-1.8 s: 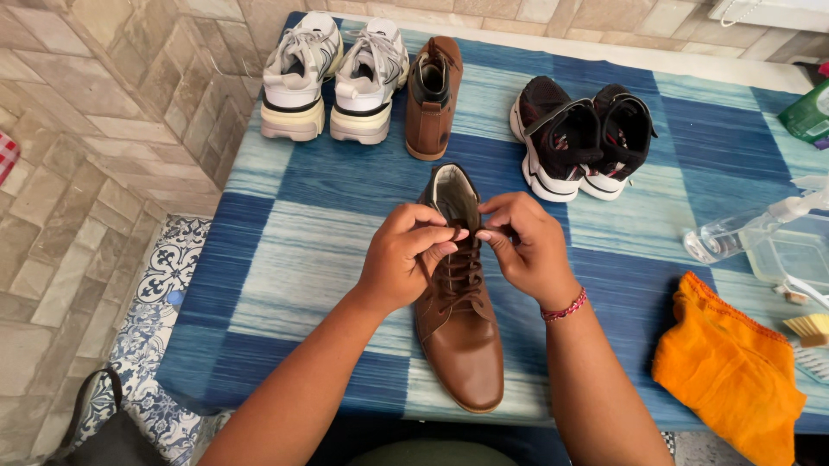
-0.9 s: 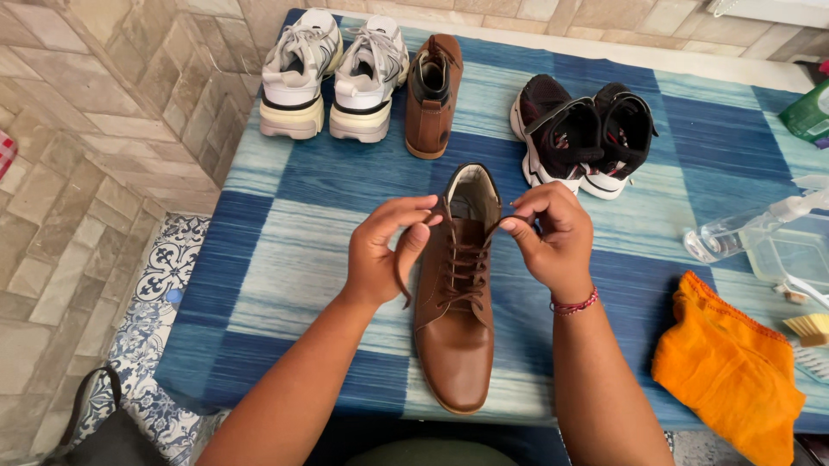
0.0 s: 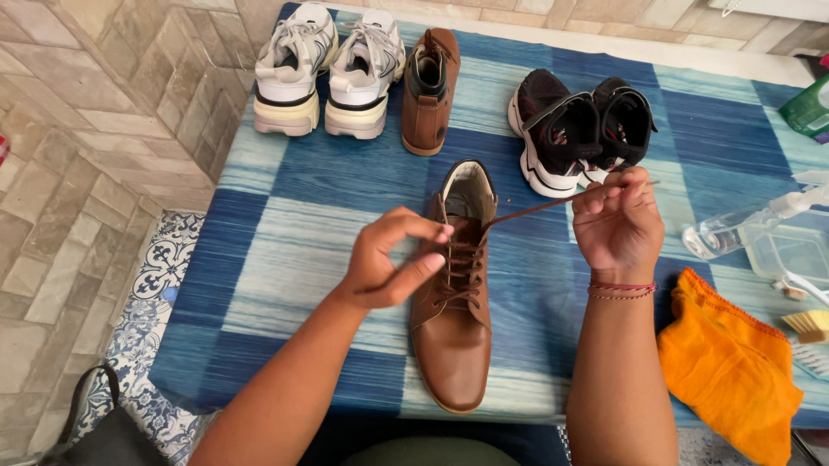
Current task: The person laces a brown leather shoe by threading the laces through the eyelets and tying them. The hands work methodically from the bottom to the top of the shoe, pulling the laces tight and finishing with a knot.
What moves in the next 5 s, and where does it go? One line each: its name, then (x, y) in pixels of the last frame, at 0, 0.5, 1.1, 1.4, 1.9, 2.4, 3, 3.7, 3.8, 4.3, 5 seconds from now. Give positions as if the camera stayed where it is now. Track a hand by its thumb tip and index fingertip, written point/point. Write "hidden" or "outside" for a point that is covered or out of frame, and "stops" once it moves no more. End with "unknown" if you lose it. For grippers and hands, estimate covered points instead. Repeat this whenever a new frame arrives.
brown shoelace: (465, 256) (472, 261) (464, 262) (457, 265) (453, 265) (449, 264) (455, 259) stops
left hand: (445, 261)/(445, 241) (445, 258)/(460, 270) (438, 235)/(438, 226) (436, 230)/(433, 218) (438, 231)/(440, 218) (426, 218)/(425, 220) (405, 212)/(394, 203) (413, 212)/(420, 218) (409, 209)/(417, 215) (404, 208)/(411, 221) (431, 222)/(429, 217)
right hand: (638, 182)/(631, 179) (619, 200)/(604, 193) (517, 211)/(512, 198) (463, 223)/(460, 215) (459, 227)/(458, 225) (456, 226)/(452, 216) (462, 248)/(456, 208) (481, 255)/(463, 214) (472, 256)/(464, 213) (469, 247)/(469, 220) (474, 254)/(487, 251)

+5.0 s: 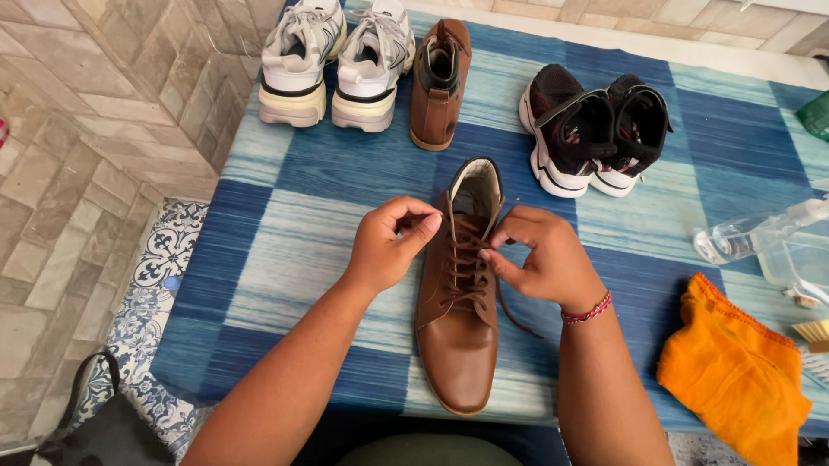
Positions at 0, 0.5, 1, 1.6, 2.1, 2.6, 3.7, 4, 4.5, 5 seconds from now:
brown shoelace: (466, 259) (469, 256) (467, 255) (471, 259) (473, 258) (468, 254) (498, 276) (486, 263) (485, 270) (486, 270)
left hand: (440, 219)/(438, 213) (426, 213)/(432, 215) (413, 205)/(419, 210) (460, 245)/(466, 209) (437, 223)/(444, 200) (395, 200)/(391, 198) (515, 227)/(514, 223) (474, 212)/(481, 207) (484, 228)/(482, 230) (484, 228)/(487, 229)
right hand: (484, 252)/(497, 249) (519, 216)/(519, 224) (527, 213)/(525, 220) (501, 221)/(490, 214) (516, 216)/(503, 214) (579, 203)/(574, 181) (508, 233)/(517, 199) (509, 230)/(496, 206) stops

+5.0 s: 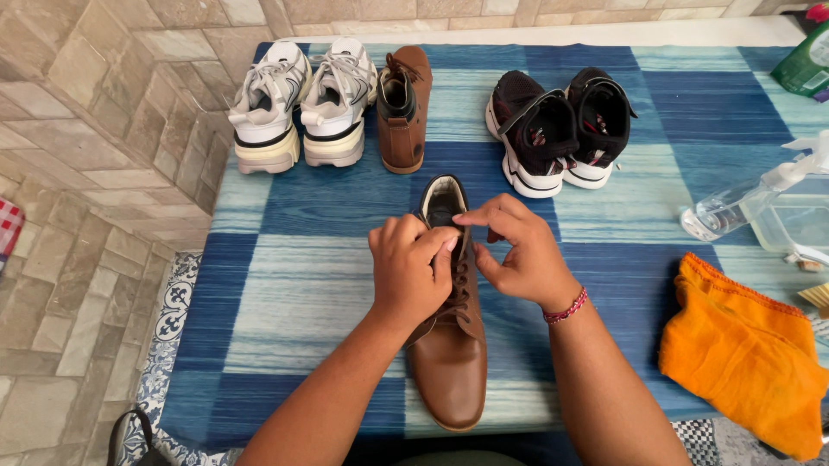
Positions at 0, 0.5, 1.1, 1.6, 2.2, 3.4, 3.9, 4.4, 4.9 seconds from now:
brown shoelace: (459, 281) (457, 278) (450, 271) (448, 271) (448, 268) (445, 267) (451, 267) (452, 270) (453, 281)
left hand: (451, 240)/(454, 241) (454, 240)/(460, 235) (406, 216)/(411, 232) (420, 216)/(418, 242) (404, 211)/(401, 226) (358, 186)/(366, 220) (342, 182)/(361, 196) (391, 204)/(365, 197) (422, 314)/(422, 305)
right hand: (471, 242)/(456, 221) (470, 234)/(472, 232) (539, 188)/(538, 192) (482, 234)/(497, 213) (519, 206)/(521, 215) (519, 208)/(531, 213) (532, 216)/(533, 218) (506, 229)/(513, 204) (468, 306)/(466, 291)

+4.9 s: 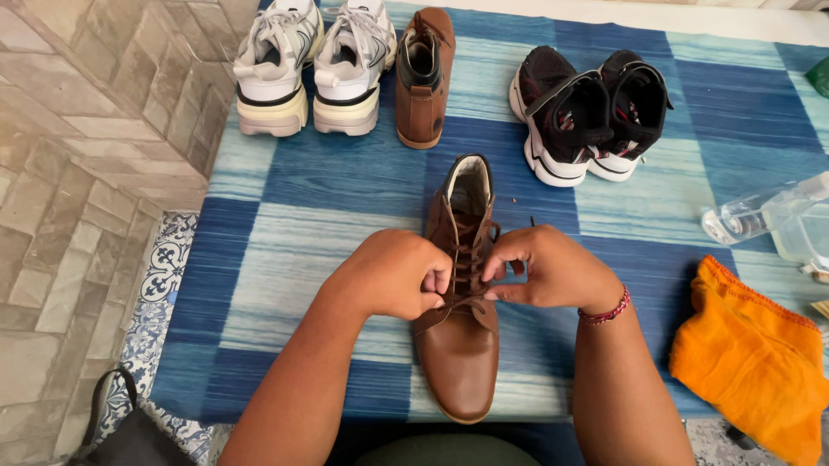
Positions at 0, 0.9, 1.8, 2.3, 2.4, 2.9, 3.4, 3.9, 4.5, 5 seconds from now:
left hand: (435, 303)/(436, 293) (438, 301)/(437, 292) (437, 292)/(443, 288) (444, 286)/(442, 283) (445, 280)/(440, 278) (438, 275)/(440, 269) (449, 269)/(442, 267) (447, 262)/(440, 261) (453, 258)/(447, 256) (459, 249)/(441, 254)
right hand: (485, 298)/(485, 283) (484, 303)/(484, 294) (479, 294)/(472, 287) (477, 281)/(483, 286) (481, 280)/(492, 285) (476, 274)/(480, 269) (479, 275)/(481, 268) (486, 266)/(493, 264) (477, 257)/(479, 254) (480, 261)/(481, 252)

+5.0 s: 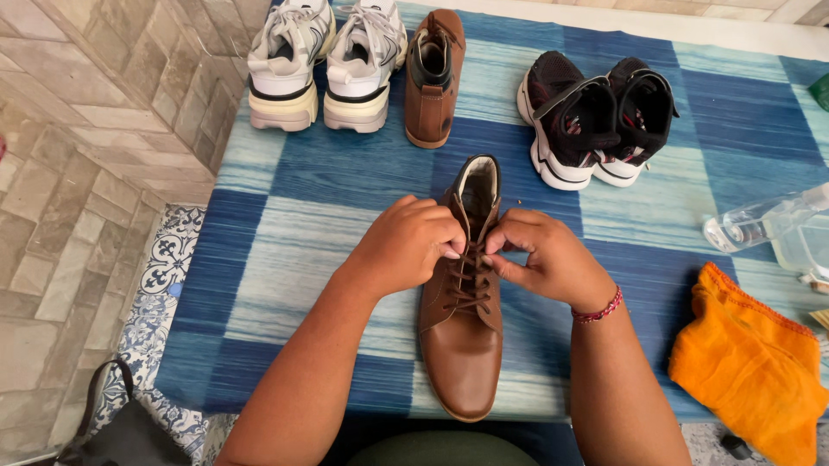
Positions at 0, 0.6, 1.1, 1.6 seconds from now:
left hand: (467, 249)/(450, 254) (461, 242)/(446, 247) (461, 243)/(450, 241) (458, 230)/(446, 236)
right hand: (488, 262)/(489, 253) (496, 259)/(502, 249) (485, 245)/(488, 243) (496, 233)/(499, 236)

